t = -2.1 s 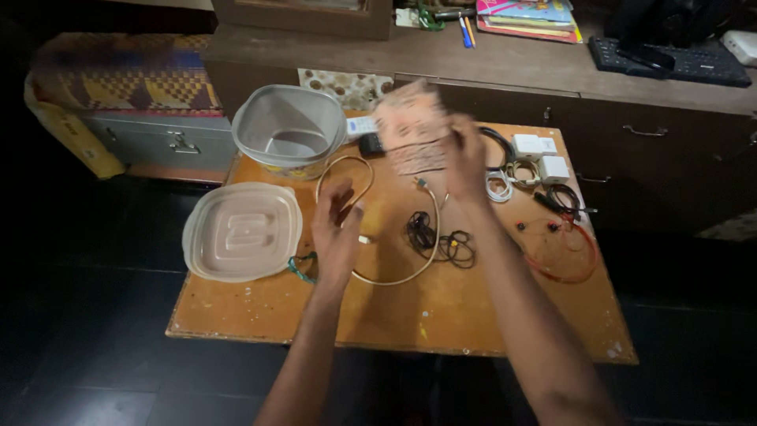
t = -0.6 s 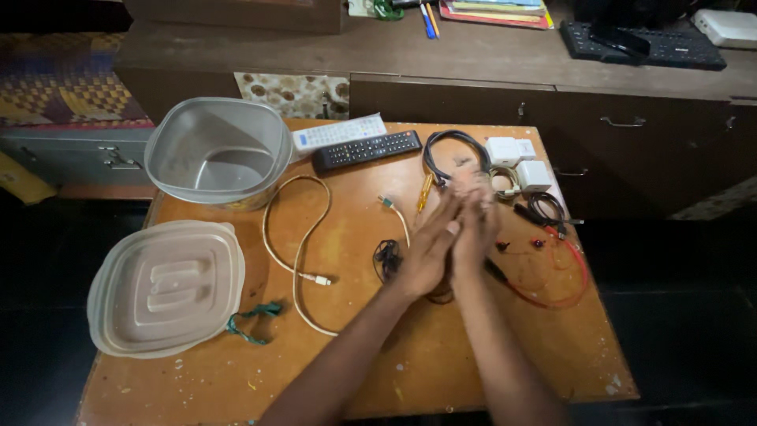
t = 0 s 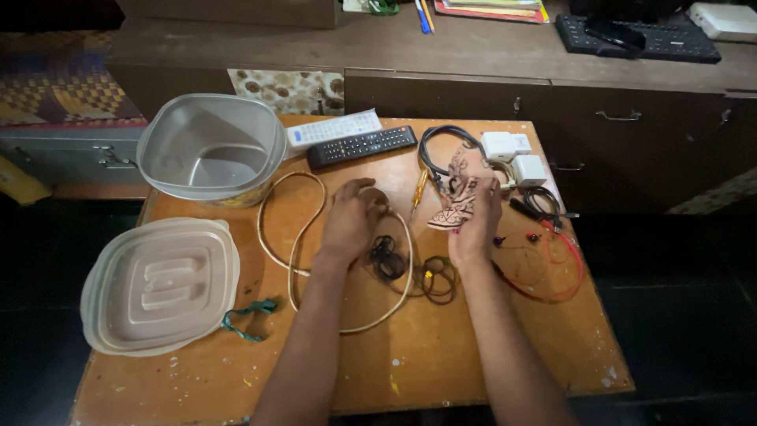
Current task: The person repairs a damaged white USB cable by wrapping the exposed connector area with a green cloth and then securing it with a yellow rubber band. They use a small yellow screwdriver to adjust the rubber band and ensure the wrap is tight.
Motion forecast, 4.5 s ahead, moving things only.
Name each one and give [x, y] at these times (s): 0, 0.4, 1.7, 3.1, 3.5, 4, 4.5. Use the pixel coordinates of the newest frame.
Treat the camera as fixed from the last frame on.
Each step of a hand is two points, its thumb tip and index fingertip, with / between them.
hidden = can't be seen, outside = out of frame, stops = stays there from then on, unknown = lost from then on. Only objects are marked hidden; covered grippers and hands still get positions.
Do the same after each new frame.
pink patterned cloth: [459, 193] [423, 207] [420, 211] [438, 212] [438, 211] [433, 214] [432, 213]
white USB cable with green-wrapped plug: [293, 252] [290, 255] [285, 268] stops
left hand: [375, 207]/[382, 196] [385, 180]/[391, 177] [408, 196]/[403, 197] [418, 221]/[415, 212] [414, 219]/[420, 198] [413, 207]/[419, 199] [411, 201]/[416, 200]
right hand: [488, 181]/[477, 169] [431, 199]/[432, 181] [418, 206]/[423, 186] [449, 199]/[439, 181] [450, 203]/[435, 189] [439, 199]/[431, 178] [437, 204]/[437, 182]

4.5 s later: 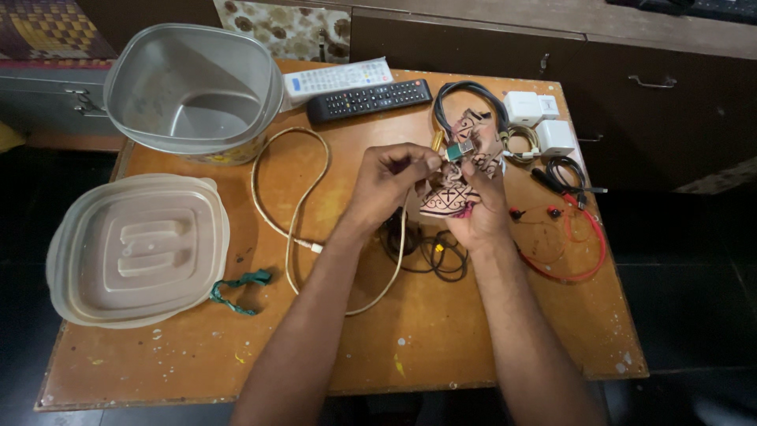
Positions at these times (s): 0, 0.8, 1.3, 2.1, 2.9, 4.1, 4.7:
pink patterned cloth: [459, 178] [463, 177] [491, 158] [466, 161] [463, 165] [444, 177] [451, 186]
left hand: [435, 162]/[441, 161] [432, 173]/[443, 167] [424, 153]/[428, 139] [411, 145]/[416, 136] [419, 149]/[425, 135] [419, 164]/[424, 153] [421, 153]/[424, 144]
right hand: [468, 168]/[466, 142] [474, 161]/[474, 133] [518, 151]/[516, 132] [464, 161]/[480, 129] [469, 147]/[479, 133] [428, 172]/[431, 159] [474, 147]/[452, 150]

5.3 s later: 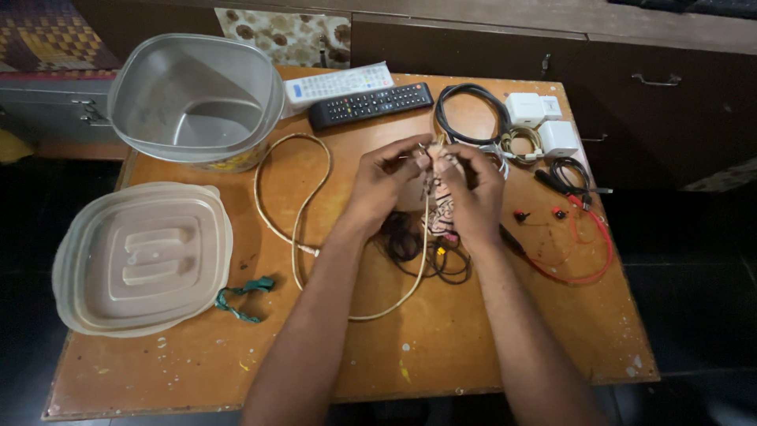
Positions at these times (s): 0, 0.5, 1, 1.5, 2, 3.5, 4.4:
pink patterned cloth: [442, 195] [436, 172] [454, 185] [441, 200] [443, 195] [460, 186] [437, 204]
left hand: [425, 162]/[429, 141] [421, 161]/[428, 143] [422, 162]/[428, 142] [421, 161]/[427, 144] [410, 167]/[412, 138] [412, 189]/[405, 155] [429, 185]/[429, 175]
right hand: [441, 163]/[443, 150] [431, 169]/[432, 154] [460, 153]/[461, 145] [433, 169]/[430, 165] [454, 157]/[441, 156] [482, 161]/[476, 138] [437, 162]/[429, 160]

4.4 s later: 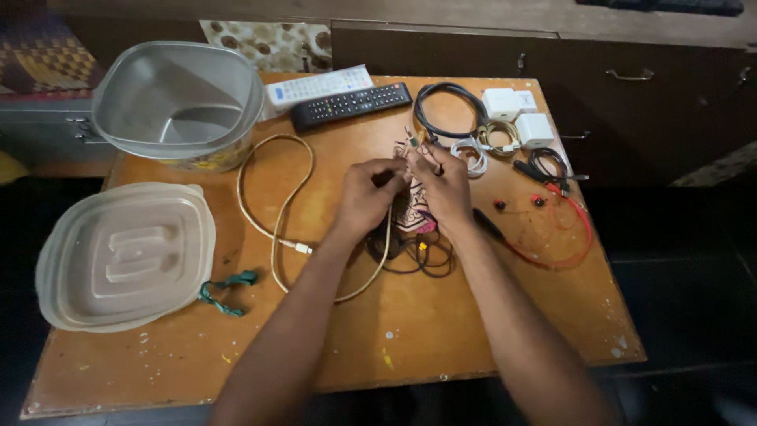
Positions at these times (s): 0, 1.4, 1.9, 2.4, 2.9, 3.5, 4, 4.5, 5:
pink patterned cloth: [414, 195] [413, 192] [413, 191] [414, 182] [409, 190] [430, 177] [418, 183] [422, 189] [424, 190]
left hand: [406, 177]/[406, 168] [401, 177]/[403, 171] [400, 176]/[405, 170] [395, 167]/[390, 157] [398, 173]/[400, 168] [407, 176]/[406, 173] [403, 176]/[408, 164] [403, 181]/[409, 167] [404, 181]/[412, 170]
right hand: [411, 154]/[405, 153] [423, 164]/[423, 149] [430, 160]/[429, 151] [426, 154]/[416, 144] [410, 157]/[404, 152] [448, 141]/[440, 134] [422, 146]/[414, 141] [422, 153]/[421, 154] [428, 147]/[426, 153]

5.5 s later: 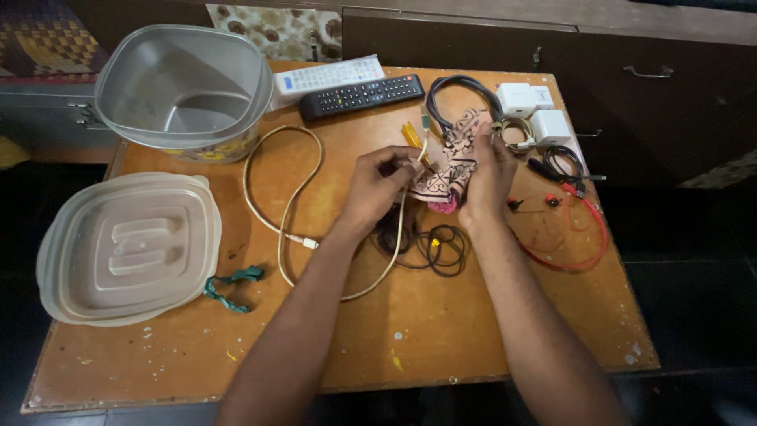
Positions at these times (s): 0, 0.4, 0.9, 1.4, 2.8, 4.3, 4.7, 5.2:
pink patterned cloth: [454, 163] [445, 165] [435, 170] [429, 174] [434, 187] [437, 181] [434, 180] [430, 199]
left hand: [417, 168]/[422, 156] [420, 166]/[417, 161] [416, 161]/[412, 155] [420, 166]/[419, 158] [405, 150]/[406, 142] [420, 159]/[429, 159] stops
right hand: [488, 127]/[468, 133] [478, 133]/[464, 118] [448, 145]/[452, 132] [441, 145]/[431, 147] [442, 142]/[434, 134] [442, 145]/[446, 143] [448, 146]/[447, 142] [443, 145]/[440, 128]

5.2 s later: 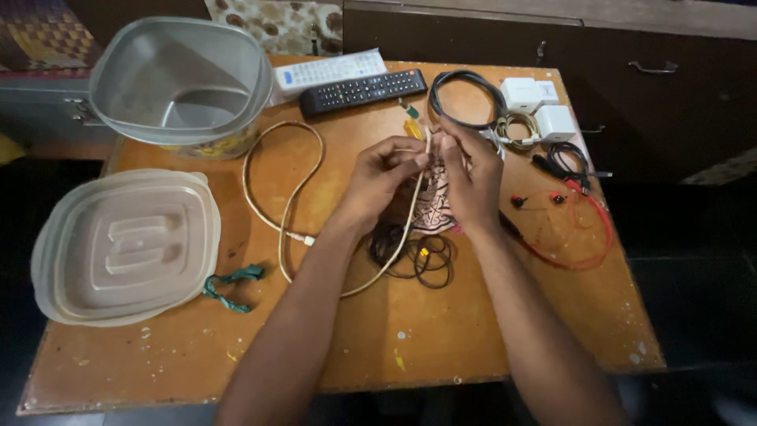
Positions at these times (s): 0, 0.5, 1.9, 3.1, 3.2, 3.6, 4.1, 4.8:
pink patterned cloth: [434, 195] [436, 201] [419, 216] [419, 216] [419, 216] [417, 218] [447, 160] [421, 171]
left hand: [425, 158]/[428, 149] [416, 155]/[414, 124] [386, 127]/[399, 140] [408, 149]/[420, 132] [413, 147]/[423, 136] [396, 137]/[404, 132] [407, 144]/[411, 133] [420, 162]/[422, 153]
right hand: [447, 139]/[443, 122] [436, 149]/[435, 129] [416, 165]/[404, 155] [430, 147]/[424, 137] [436, 143]/[427, 137] [415, 187]/[413, 170] [484, 119]/[485, 113] [430, 150]/[428, 133]

